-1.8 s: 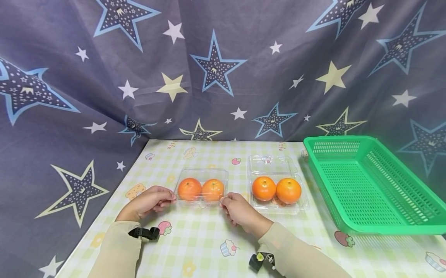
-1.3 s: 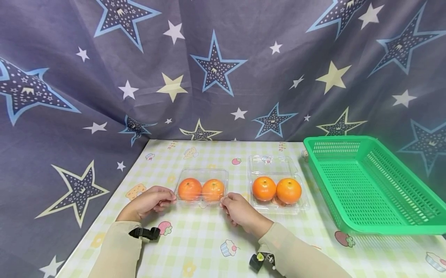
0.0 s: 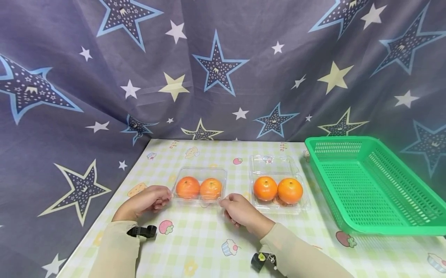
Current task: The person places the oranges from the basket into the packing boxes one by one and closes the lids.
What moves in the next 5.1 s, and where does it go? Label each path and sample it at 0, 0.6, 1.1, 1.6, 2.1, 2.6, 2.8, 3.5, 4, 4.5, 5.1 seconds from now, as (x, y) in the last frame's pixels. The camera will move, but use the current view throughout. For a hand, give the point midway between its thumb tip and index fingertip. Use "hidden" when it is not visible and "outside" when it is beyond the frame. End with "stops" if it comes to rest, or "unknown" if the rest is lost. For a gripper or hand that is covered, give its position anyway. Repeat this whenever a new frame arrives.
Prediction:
left hand: (164, 197) (162, 187) (168, 176) (181, 172) (192, 170) (203, 169) (207, 167) (227, 162) (235, 159) (240, 161) (248, 166)
right hand: (215, 204) (217, 198) (222, 188) (225, 181) (232, 179) (255, 170) (260, 167) (265, 165) (271, 164) (276, 163) (282, 164)

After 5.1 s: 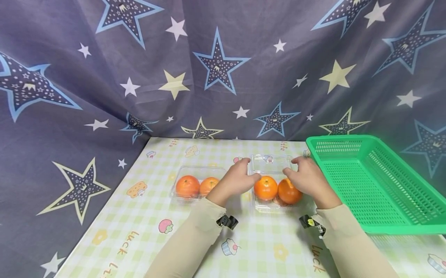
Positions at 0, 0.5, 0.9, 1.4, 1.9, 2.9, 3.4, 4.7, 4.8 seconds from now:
clear plastic clamshell box with two oranges: (277, 186) (277, 186) (274, 186) (269, 186) stops
left hand: (249, 165) (252, 171) (251, 171) (245, 170) (244, 169) (245, 165) (245, 164) (241, 154) (240, 154)
right hand: (283, 164) (283, 166) (281, 167) (278, 167) (278, 167) (282, 163) (282, 162) (288, 153) (288, 152)

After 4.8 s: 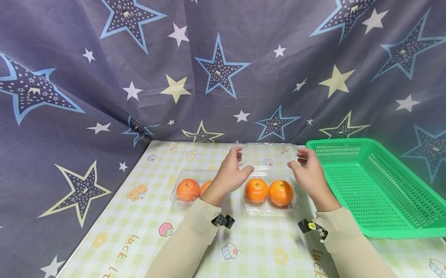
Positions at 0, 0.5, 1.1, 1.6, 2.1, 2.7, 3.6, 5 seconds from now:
left hand: (241, 156) (241, 157) (242, 158) (240, 158) (241, 167) (241, 176) (241, 186) (239, 192)
right hand: (288, 155) (291, 152) (294, 153) (295, 155) (295, 163) (296, 173) (296, 182) (293, 194)

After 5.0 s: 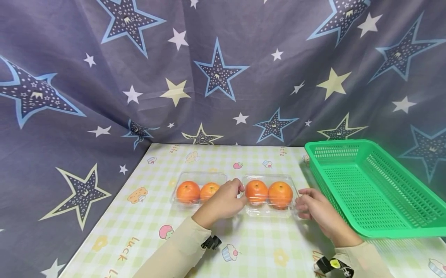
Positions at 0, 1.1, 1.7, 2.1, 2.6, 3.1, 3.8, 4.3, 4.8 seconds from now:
left hand: (239, 194) (240, 197) (240, 197) (240, 195) (238, 200) (240, 206) (242, 209) stops
right hand: (292, 195) (290, 201) (290, 204) (291, 210) stops

